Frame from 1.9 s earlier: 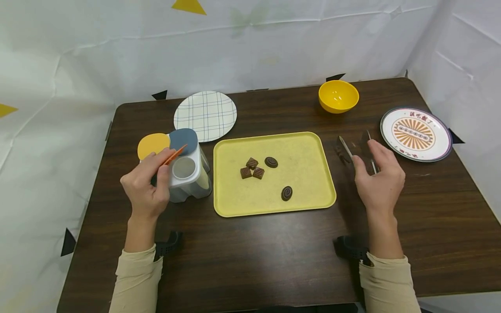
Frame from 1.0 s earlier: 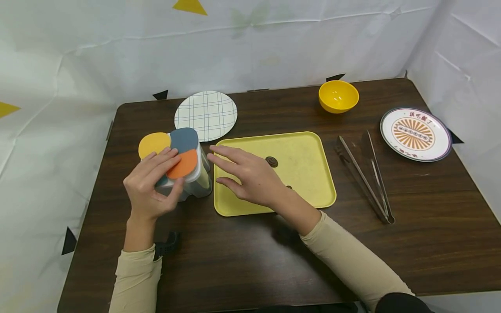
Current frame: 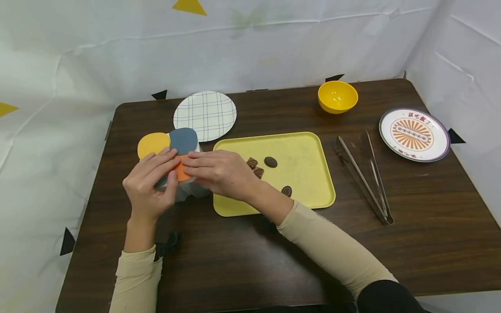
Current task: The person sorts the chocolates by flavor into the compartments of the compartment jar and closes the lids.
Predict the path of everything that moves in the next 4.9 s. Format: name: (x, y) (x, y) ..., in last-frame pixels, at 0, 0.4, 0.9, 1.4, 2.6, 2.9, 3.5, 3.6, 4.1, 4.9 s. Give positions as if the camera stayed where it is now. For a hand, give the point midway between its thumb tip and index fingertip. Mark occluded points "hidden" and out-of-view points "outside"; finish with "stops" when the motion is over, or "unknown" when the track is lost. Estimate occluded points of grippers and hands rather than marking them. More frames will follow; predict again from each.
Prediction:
left hand: (182, 164) (182, 165) (182, 165) (182, 165) (189, 176) (192, 178) (190, 175) (190, 174) (186, 169) (177, 164)
right hand: (193, 174) (194, 174) (194, 173) (194, 173) (193, 181) (193, 183) (197, 178) (197, 177) (194, 170) (199, 159)

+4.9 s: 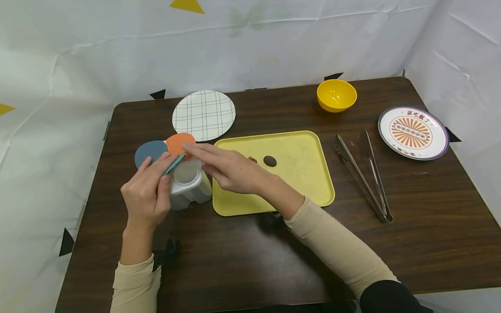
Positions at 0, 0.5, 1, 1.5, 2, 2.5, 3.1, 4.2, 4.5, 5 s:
metal tongs: (369, 177) (369, 177) (369, 177) (369, 174) (369, 174) (371, 171) (337, 183) (325, 188) (323, 185) (304, 170)
oval dark chocolate: (286, 191) (286, 191) (286, 191) (286, 191) (286, 191) (286, 191) (286, 191) (286, 190) (282, 186) (259, 171)
right hand: (198, 159) (232, 150) (335, 142) (362, 159) (362, 159) (359, 158) (321, 182) (308, 189) (306, 186) (289, 172)

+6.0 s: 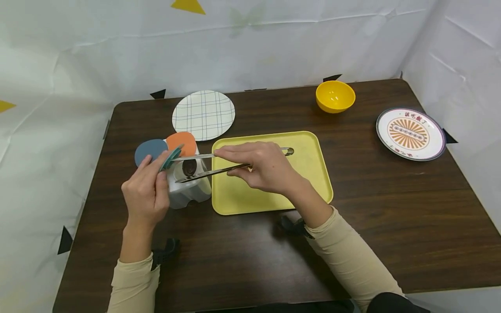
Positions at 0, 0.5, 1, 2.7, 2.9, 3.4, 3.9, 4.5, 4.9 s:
metal tongs: (233, 161) (232, 162) (248, 155) (308, 163) (308, 162) (308, 154) (292, 153) (244, 164) (234, 165)
oval dark chocolate: hidden hidden hidden (270, 160) (269, 159) (267, 149) (244, 150) (194, 168) (186, 170)
right hand: (225, 164) (226, 165) (241, 159) (293, 162) (294, 162) (295, 154) (279, 156) (235, 167) (225, 167)

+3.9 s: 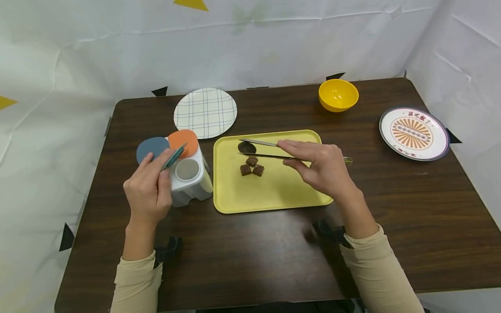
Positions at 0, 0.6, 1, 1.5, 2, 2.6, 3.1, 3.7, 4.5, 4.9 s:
metal tongs: (294, 152) (246, 163) (237, 164) (234, 164) (253, 163) (312, 160) (349, 169) (370, 173) stops
oval dark chocolate: (247, 149) (196, 166) (188, 168) hidden hidden hidden hidden hidden hidden hidden
right hand: (281, 155) (237, 166) (227, 165) (226, 167) (243, 165) (298, 158) (335, 160) (359, 160) (365, 162) (365, 163)

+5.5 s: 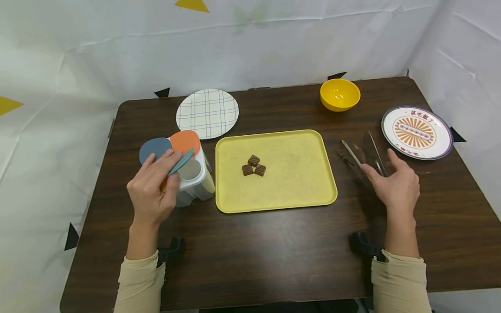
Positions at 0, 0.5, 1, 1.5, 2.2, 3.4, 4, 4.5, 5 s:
left hand: (182, 162) (187, 166) (193, 170) (189, 167) (190, 168) (189, 168) (185, 170) (179, 181) (186, 184)
right hand: (373, 155) (306, 149) (225, 175) (202, 181) (199, 178) (200, 177) (201, 177) (204, 168) (197, 183)

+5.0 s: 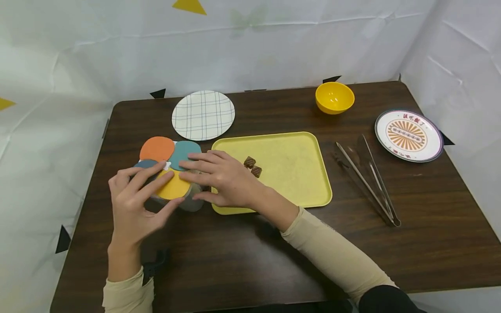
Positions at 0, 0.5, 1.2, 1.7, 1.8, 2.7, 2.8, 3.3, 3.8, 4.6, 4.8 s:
left hand: (182, 185) (187, 180) (191, 180) (191, 180) (190, 179) (184, 172) (182, 171) stops
right hand: (193, 185) (194, 189) (197, 185) (197, 184) (197, 183) (193, 169) (194, 166) (198, 164) (223, 158) (355, 148) (363, 157)

